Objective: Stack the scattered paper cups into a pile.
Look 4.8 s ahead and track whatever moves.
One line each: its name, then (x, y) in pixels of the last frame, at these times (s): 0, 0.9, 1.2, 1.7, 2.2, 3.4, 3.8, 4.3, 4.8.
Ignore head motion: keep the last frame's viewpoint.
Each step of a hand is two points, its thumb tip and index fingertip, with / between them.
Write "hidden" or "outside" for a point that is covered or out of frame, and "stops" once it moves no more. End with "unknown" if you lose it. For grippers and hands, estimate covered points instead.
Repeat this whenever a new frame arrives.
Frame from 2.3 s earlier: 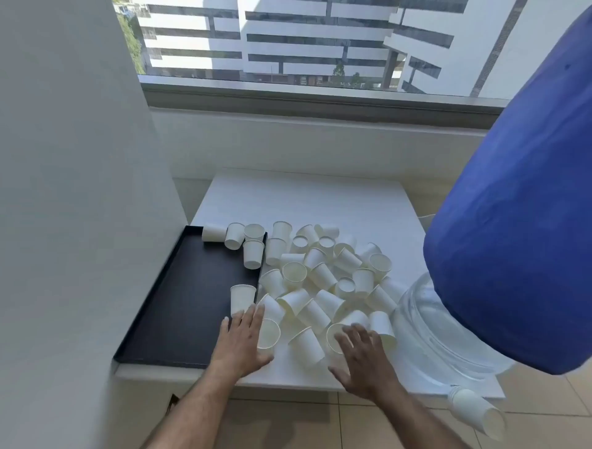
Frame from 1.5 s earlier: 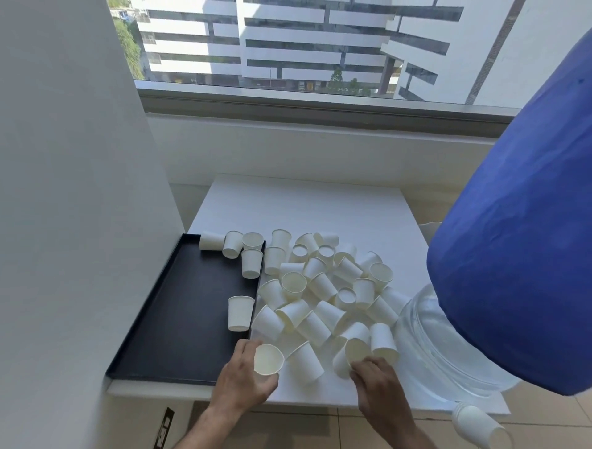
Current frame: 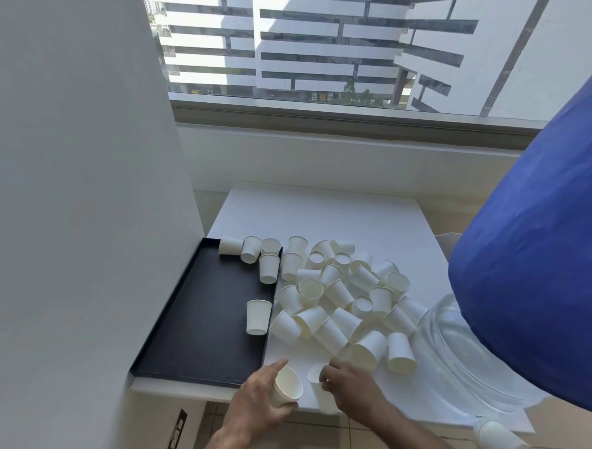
white paper cup (base of a stack): (287, 386) (321, 368) (328, 368) (331, 365) (346, 358) (335, 356) (315, 352) (308, 358) (316, 353)
white paper cup: (401, 353) (401, 353) (401, 353) (401, 353) (401, 353) (336, 356) hidden hidden hidden
white paper cup: (330, 336) (330, 336) (330, 336) (330, 336) (330, 336) (330, 336) (330, 336) (337, 349) (325, 340)
left hand: (298, 406)/(288, 355) (330, 391)/(321, 342) (336, 391)/(328, 344) (340, 388)/(328, 335) (352, 379)/(346, 335) (345, 376)/(340, 321) (323, 372)/(313, 328) (317, 380)/(307, 333) (329, 375)/(310, 317)
right hand: (323, 380)/(322, 376) (353, 361)/(356, 358) (352, 364)/(364, 346) (384, 339)/(381, 330) (367, 345)/(358, 339) (347, 342)/(334, 333) (345, 338)/(324, 309) (341, 345)/(339, 343) (330, 355)/(325, 345)

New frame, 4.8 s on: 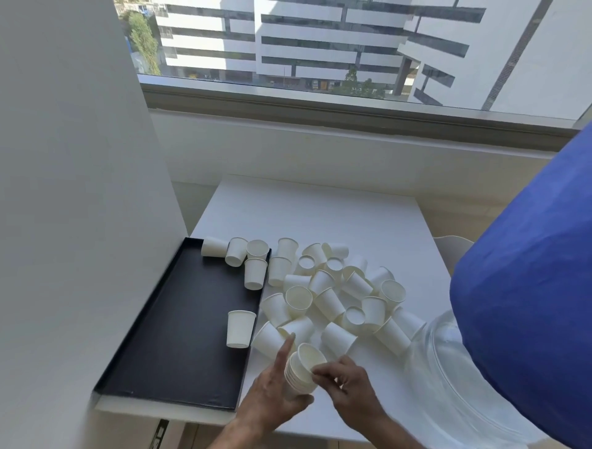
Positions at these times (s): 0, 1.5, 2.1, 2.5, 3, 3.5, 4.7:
white paper cup (base of a stack): (299, 378) (298, 380) (319, 375) (331, 385) (322, 388) (323, 376) (332, 360)
white paper cup: (339, 340) (304, 364) hidden hidden hidden hidden hidden
white paper cup: (269, 341) (269, 341) (276, 340) (274, 344) (310, 345) (318, 357) hidden
white paper cup: (298, 331) (298, 331) (298, 331) (298, 331) (298, 331) (298, 331) (329, 339)
left hand: (312, 402)/(293, 335) (311, 404)/(299, 340) (293, 340)/(279, 322) (265, 342)/(260, 330) (303, 337)/(306, 330) (320, 353)/(324, 354) (322, 338)/(330, 324)
right hand: (314, 379)/(309, 369) (312, 379)/(302, 369) (307, 393)/(325, 340) (318, 404)/(335, 348) (317, 416)/(323, 348) (317, 401)/(330, 331) (329, 385)/(343, 321)

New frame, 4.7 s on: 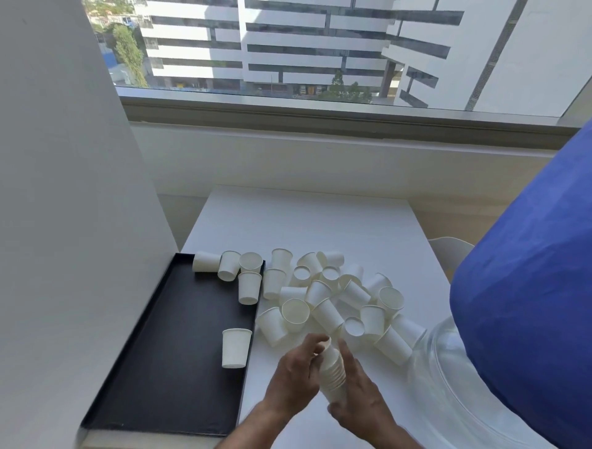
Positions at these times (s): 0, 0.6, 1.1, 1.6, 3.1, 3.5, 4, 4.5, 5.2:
white paper cup (base of a stack): (333, 378) (338, 374) (341, 372) (334, 364) (332, 364) (325, 358) (310, 351) (303, 357) (303, 367)
white paper cup: (295, 314) (295, 314) (301, 315) (331, 343) hidden hidden hidden hidden hidden
white paper cup: (272, 326) (272, 326) (272, 326) (272, 326) (329, 337) hidden hidden hidden hidden
left hand: (321, 356)/(329, 340) (301, 349)/(299, 331) (304, 338)/(310, 333) (324, 347)/(334, 336) (326, 339)/(331, 329) (341, 365)/(318, 312) (329, 363)/(307, 318) (323, 368)/(296, 321) (323, 380)/(297, 329)
right hand: (331, 405)/(342, 336) (336, 405)/(340, 343) (340, 405)/(343, 342) (332, 393)/(348, 324) (329, 395)/(344, 325) (315, 386)/(334, 327) (353, 361)/(352, 321) (354, 352)/(347, 313) (342, 351)/(357, 324)

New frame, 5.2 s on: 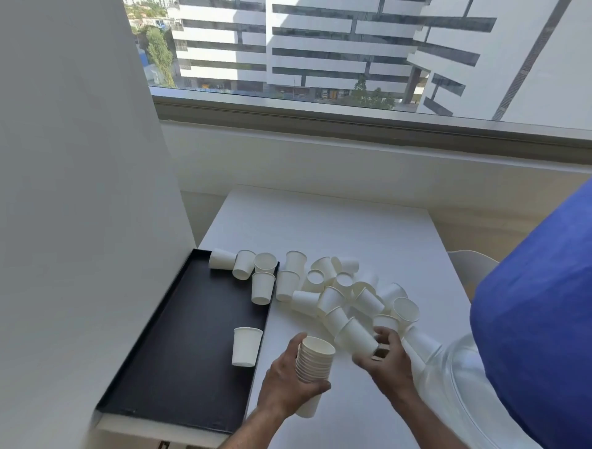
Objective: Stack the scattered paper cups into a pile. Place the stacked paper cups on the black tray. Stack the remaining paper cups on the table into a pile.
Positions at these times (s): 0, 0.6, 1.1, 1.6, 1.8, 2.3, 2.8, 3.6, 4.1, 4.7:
white paper cup (base of a stack): (313, 372) (319, 372) (318, 368) (302, 361) (281, 362) (213, 348) (161, 346) (145, 353) (150, 351) (150, 351)
white paper cup: (357, 338) (329, 350) hidden hidden hidden hidden hidden hidden hidden hidden
left hand: (333, 388)/(308, 334) (340, 394)/(321, 332) (337, 384)/(316, 333) (311, 358)/(279, 341) (269, 354)/(261, 367) (188, 355)/(184, 362) (130, 357)/(158, 364) (117, 367)/(151, 361) (197, 368)/(194, 370) (263, 339)/(236, 320)
right hand: (353, 360)/(371, 334) (321, 367)/(331, 332) (315, 386)/(334, 330) (312, 409)/(327, 374) (302, 392)/(310, 358) (222, 356)/(232, 341) (154, 348)/(162, 332) (148, 354)/(135, 343) (254, 317)/(239, 302) (331, 331)/(356, 299)

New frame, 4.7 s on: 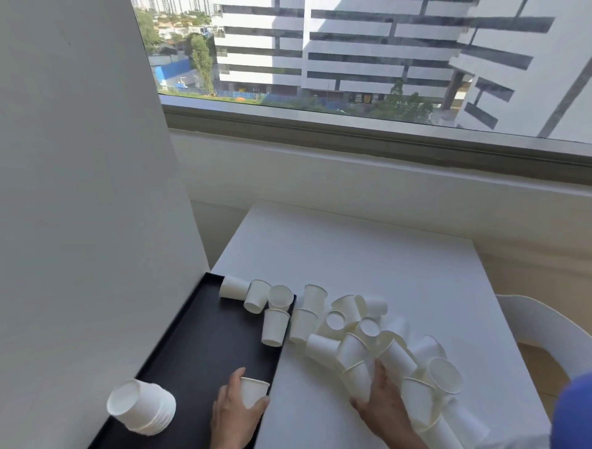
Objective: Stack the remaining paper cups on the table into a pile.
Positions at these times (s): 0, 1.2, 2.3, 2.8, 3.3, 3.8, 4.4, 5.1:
white paper cup (base of a stack): (253, 393) (309, 375) (321, 389) (325, 397) (320, 402) (326, 398) (326, 399) (330, 394)
white paper cup: (323, 350) (323, 350) (326, 380) hidden hidden hidden hidden hidden
white paper cup: (352, 352) (352, 352) (352, 352) (374, 393) (348, 373) hidden hidden hidden
white paper cup: (417, 401) (417, 401) (417, 401) (417, 401) (417, 401) (417, 401) (410, 404) (338, 383)
left hand: (269, 397)/(241, 367) (325, 395)/(310, 353) (329, 412)/(322, 352) (332, 423)/(325, 362) (325, 426)/(322, 366) (332, 424)/(327, 362) (335, 427)/(326, 365) (337, 429)/(327, 353)
right hand: (349, 395)/(382, 356) (334, 413)/(329, 364) (338, 402)/(328, 392) (366, 403)/(386, 370) (366, 392)/(364, 373) (370, 397)/(368, 380) (399, 402)/(394, 389) (346, 398)/(344, 394)

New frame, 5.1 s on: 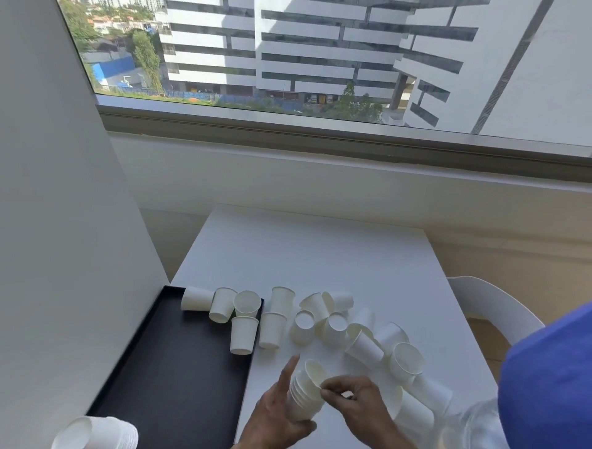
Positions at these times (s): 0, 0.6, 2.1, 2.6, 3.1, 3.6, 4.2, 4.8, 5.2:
white paper cup (base of a stack): (304, 394) (306, 399) (314, 397) (311, 400) (310, 396) (325, 399) (320, 401) (311, 398) (309, 390)
white paper cup: (430, 393) (430, 393) (402, 413) (341, 379) hidden hidden hidden hidden hidden
white paper cup: (243, 334) (243, 334) (243, 334) (243, 334) (243, 334) (244, 329) (247, 339) (306, 355) (307, 361)
left hand: (313, 427)/(299, 353) (316, 432)/(309, 368) (323, 432)/(316, 362) (315, 436)/(309, 362) (324, 437)/(297, 349) (256, 338)/(227, 332) (263, 362)/(246, 344) (317, 383)/(302, 328) (317, 385)/(307, 338)
right hand: (320, 396)/(318, 392) (396, 429)/(389, 393) (399, 430)/(406, 385) (337, 377)/(347, 355) (297, 409)/(310, 364) (316, 410)/(323, 357) (310, 414)/(317, 361) (306, 410)/(332, 331) (299, 392)/(336, 323)

